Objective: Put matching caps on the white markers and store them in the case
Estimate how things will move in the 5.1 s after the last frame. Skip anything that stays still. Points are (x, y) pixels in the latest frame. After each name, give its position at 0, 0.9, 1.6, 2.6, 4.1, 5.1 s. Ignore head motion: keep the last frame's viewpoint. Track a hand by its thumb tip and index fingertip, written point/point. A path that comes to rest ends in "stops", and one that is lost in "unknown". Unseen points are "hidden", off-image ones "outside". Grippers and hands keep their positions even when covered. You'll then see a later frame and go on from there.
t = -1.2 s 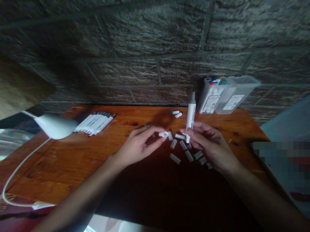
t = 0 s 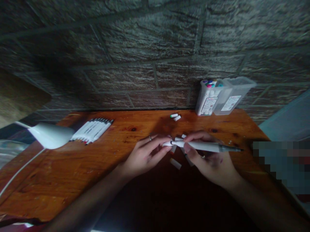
white dual-tip marker: (206, 147) (207, 136) (207, 148) (204, 151) (205, 147) (202, 149)
white cap with yellow end: (167, 144) (168, 142) (171, 145) (173, 147) (172, 145) (174, 149)
left hand: (168, 149)/(172, 141) (167, 148)/(172, 140) (170, 152)/(175, 143) (171, 154)/(177, 147) (170, 149)/(176, 145) (173, 153)/(179, 148)
right hand: (183, 148)/(183, 144) (190, 137)/(189, 131) (188, 145)/(186, 141) (184, 149)/(184, 151) (186, 147)/(185, 148) (185, 148)/(183, 144)

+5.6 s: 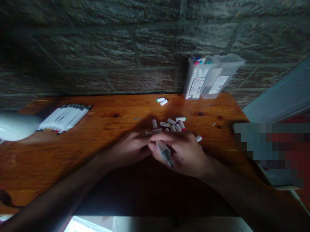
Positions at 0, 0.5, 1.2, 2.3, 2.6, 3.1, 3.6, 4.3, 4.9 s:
white dual-tip marker: (164, 152) (179, 127) (173, 131) (178, 125) (181, 124) (184, 122) (187, 118) (185, 125) (185, 125)
white cap with yellow end: (154, 132) (151, 130) (150, 129) (147, 126) (149, 128) (145, 123) (144, 124) (148, 127) (145, 124)
left hand: (157, 147)/(159, 149) (154, 136)/(159, 128) (153, 135)/(157, 127) (150, 131)/(151, 123) (152, 133)/(155, 124) (149, 129)/(150, 115) (148, 129)/(150, 119) (150, 133)/(154, 124) (148, 130)/(152, 121)
right hand: (152, 149)/(151, 147) (164, 126)/(160, 123) (159, 130)/(154, 127) (165, 125)/(162, 127) (167, 124)/(163, 125) (168, 124)/(165, 127) (171, 119)/(169, 125) (166, 128)/(163, 128) (167, 127)/(165, 124)

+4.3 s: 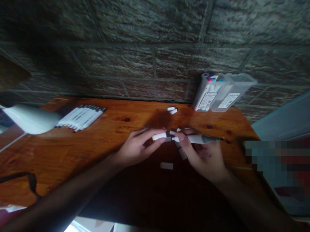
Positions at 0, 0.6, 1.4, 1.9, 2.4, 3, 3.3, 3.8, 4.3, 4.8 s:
white dual-tip marker: (196, 139) (196, 139) (199, 129) (198, 130) (193, 139) (190, 131) (191, 128) (201, 129) (202, 128) (200, 124)
white cap with yellow end: (159, 136) (156, 133) (157, 134) (156, 131) (154, 131) (154, 130) (155, 132) (159, 133) stops
left hand: (161, 142)/(165, 134) (159, 139)/(163, 131) (160, 140)/(162, 132) (159, 136)/(159, 129) (157, 135)/(158, 129) (157, 135)/(157, 128) (158, 137)/(158, 130) (160, 139)/(162, 131) (159, 136)/(164, 126) (160, 136)/(162, 129)
right hand: (178, 139)/(175, 139) (179, 138)/(178, 136) (190, 123)/(187, 125) (187, 131)/(184, 128) (185, 128)/(184, 129) (197, 118)/(191, 119) (202, 117)/(195, 116) (203, 115)/(202, 118) (202, 115)/(202, 118) (197, 119)/(199, 116)

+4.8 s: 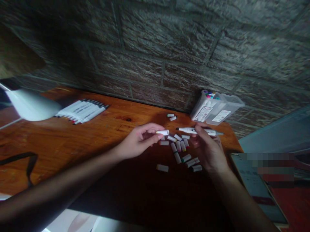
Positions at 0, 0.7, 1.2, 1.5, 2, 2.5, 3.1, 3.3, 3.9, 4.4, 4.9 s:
white dual-tip marker: (199, 131) (197, 148) (210, 139) (208, 138) (208, 134) (206, 134) (206, 133) (210, 132) (196, 138) (192, 140) (188, 148)
white cap with yellow end: (163, 133) (164, 137) (163, 136) (163, 136) (163, 137) (165, 135) (164, 139) (162, 131) (153, 134) stops
white cap with red end: (186, 142) (186, 142) (186, 142) (186, 142) (186, 142) (186, 142) (186, 142) (186, 142) (186, 142) (184, 143) (172, 145)
left hand: (163, 138)/(165, 132) (164, 142)/(168, 136) (163, 140)/(165, 135) (163, 142)/(167, 136) (164, 143)/(167, 137) (164, 139)/(168, 137) (164, 147)/(167, 138) (159, 133)/(161, 131) (159, 135)/(157, 127) (162, 140)/(162, 140) (167, 146)/(172, 142)
right hand: (197, 127)/(199, 124) (180, 142)/(176, 139) (194, 131)/(192, 129) (191, 132)/(191, 128) (199, 128)/(199, 127) (195, 129)/(197, 127) (197, 128)/(198, 127) (202, 123)/(201, 125) (189, 141)/(194, 149) (184, 143)/(188, 149) (174, 147)/(172, 146)

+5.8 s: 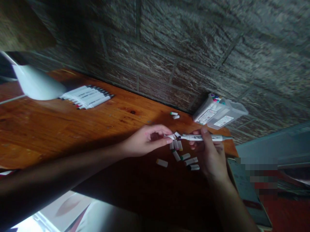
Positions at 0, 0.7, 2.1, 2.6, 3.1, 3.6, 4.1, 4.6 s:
white dual-tip marker: (204, 138) (203, 146) (198, 141) (196, 149) (185, 153) (170, 144) (178, 140) (179, 132)
white cap with red end: (172, 137) (177, 146) (139, 145) (161, 149) hidden hidden hidden hidden
left hand: (172, 143)/(173, 139) (181, 157)/(186, 147) (139, 147)/(144, 144) (160, 153)/(162, 149) (162, 158)/(164, 154) (144, 150)/(148, 150) (153, 155)/(157, 148) (171, 148)/(172, 149)
right hand: (201, 128)/(194, 133) (195, 135)/(193, 152) (192, 133)/(189, 147) (186, 139)/(182, 147) (169, 150)/(167, 157) (160, 145)/(163, 153) (166, 136)/(167, 146) (205, 153)/(202, 149)

